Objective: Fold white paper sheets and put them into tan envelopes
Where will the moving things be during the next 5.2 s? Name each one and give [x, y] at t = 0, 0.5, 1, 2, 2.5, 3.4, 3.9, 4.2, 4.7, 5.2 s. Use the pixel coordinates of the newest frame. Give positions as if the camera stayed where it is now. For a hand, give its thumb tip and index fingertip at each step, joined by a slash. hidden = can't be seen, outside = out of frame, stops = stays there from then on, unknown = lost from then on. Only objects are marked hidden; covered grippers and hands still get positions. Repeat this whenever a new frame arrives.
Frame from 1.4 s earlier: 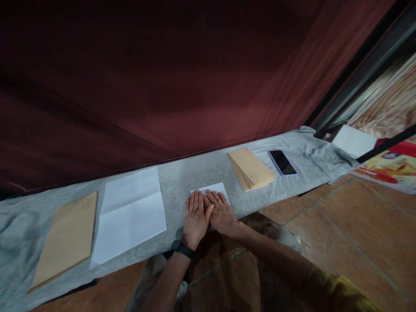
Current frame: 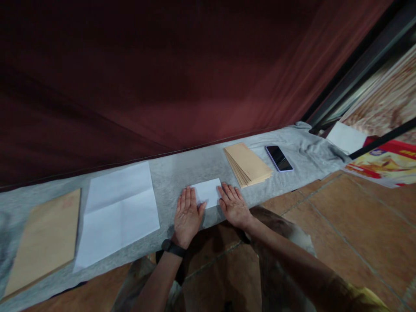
left hand: [205, 205]/[194, 190] [205, 204]/[194, 190] [205, 204]/[195, 189] [205, 204]/[194, 190] [205, 205]/[194, 190] [201, 204]/[198, 192] [211, 211]/[203, 194] [211, 209]/[201, 193] [206, 205]/[199, 190] [204, 206]/[199, 191]
right hand: [221, 201]/[219, 188] [224, 199]/[222, 187] [220, 191]/[222, 187] [220, 190]/[221, 192] [221, 190]/[221, 193] [225, 187]/[223, 189] [223, 189]/[223, 189] [224, 189]/[224, 188] [223, 188]/[225, 182] [209, 202]/[205, 190]

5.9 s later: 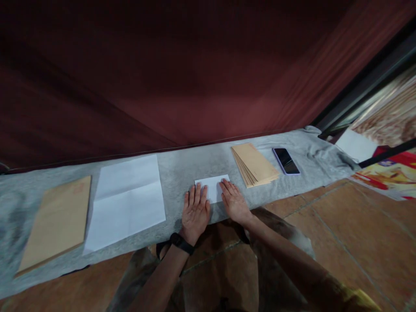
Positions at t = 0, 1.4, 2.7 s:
left hand: [207, 202]/[206, 187] [204, 200]/[200, 186] [211, 217]/[202, 198]
right hand: [224, 196]/[220, 184] [231, 194]/[228, 183] [231, 194]/[229, 182]

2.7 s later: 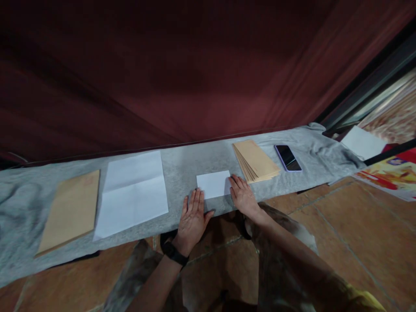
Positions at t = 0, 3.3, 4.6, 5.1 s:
folded white paper: [214, 185] [219, 172] [215, 175] [214, 175]
stack of tan envelopes with red print: [72, 209] [164, 192] [101, 203] [109, 205]
left hand: [211, 211]/[203, 193] [189, 195]/[183, 193] [107, 223]/[93, 230] [109, 227]/[97, 226]
right hand: [232, 190]/[229, 178] [225, 183]/[224, 178] [222, 184]/[220, 181] [221, 185]/[219, 181]

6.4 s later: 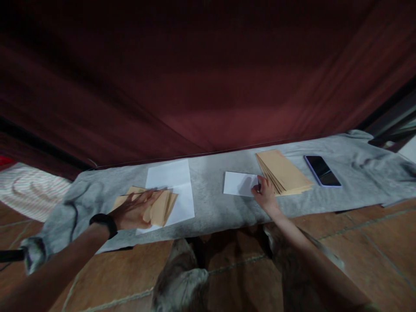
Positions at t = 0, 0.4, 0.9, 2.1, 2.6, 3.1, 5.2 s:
single tan envelope: [144, 208] [153, 203] [203, 207] [208, 204] [208, 204] [208, 204] [215, 204]
left hand: [147, 221]/[160, 192] [169, 219]/[172, 183] [217, 219]/[219, 187] [225, 217]/[225, 185] [226, 217]/[225, 185] [226, 217]/[224, 185] [222, 216]/[232, 192]
right hand: [254, 189]/[256, 178] [240, 195]/[237, 184] [230, 200]/[228, 196] [237, 200]/[233, 195] [241, 202]/[236, 201] [236, 200]/[232, 202] unknown

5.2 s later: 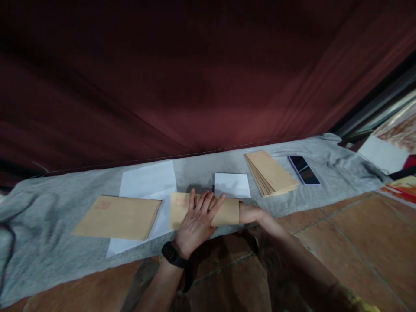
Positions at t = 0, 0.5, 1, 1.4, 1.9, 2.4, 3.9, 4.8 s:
folded white paper: [232, 185] [232, 185] [232, 185] [231, 185] [229, 185] [235, 179] [228, 188] [230, 195]
single tan envelope: [205, 211] [206, 215] [199, 208] [185, 205] [181, 207] [181, 207] [184, 206] [194, 206]
left hand: [213, 223]/[224, 197] [211, 226]/[225, 198] [207, 217]/[216, 189] [195, 211]/[199, 183] [194, 213]/[193, 183] [194, 213]/[193, 183] [196, 216]/[196, 185] [209, 218]/[204, 185]

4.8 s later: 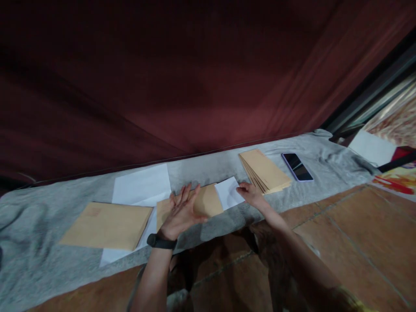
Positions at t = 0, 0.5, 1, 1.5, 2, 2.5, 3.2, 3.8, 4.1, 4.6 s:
left hand: [205, 220]/[199, 187] [211, 225]/[209, 189] [214, 223]/[211, 187] [213, 221]/[210, 186] [213, 219]/[209, 184] [212, 218]/[208, 185] [215, 215]/[212, 191] [209, 207]/[212, 192] [212, 203]/[216, 189] [213, 202]/[217, 189]
right hand: [238, 190]/[239, 195] [239, 191]/[241, 196] [239, 193]/[238, 193] [232, 197]/[232, 197] [224, 200]/[221, 201] [221, 200]/[216, 202] [225, 197]/[221, 195] [220, 205]/[213, 202] [217, 209]/[213, 200] [208, 231]/[212, 209]

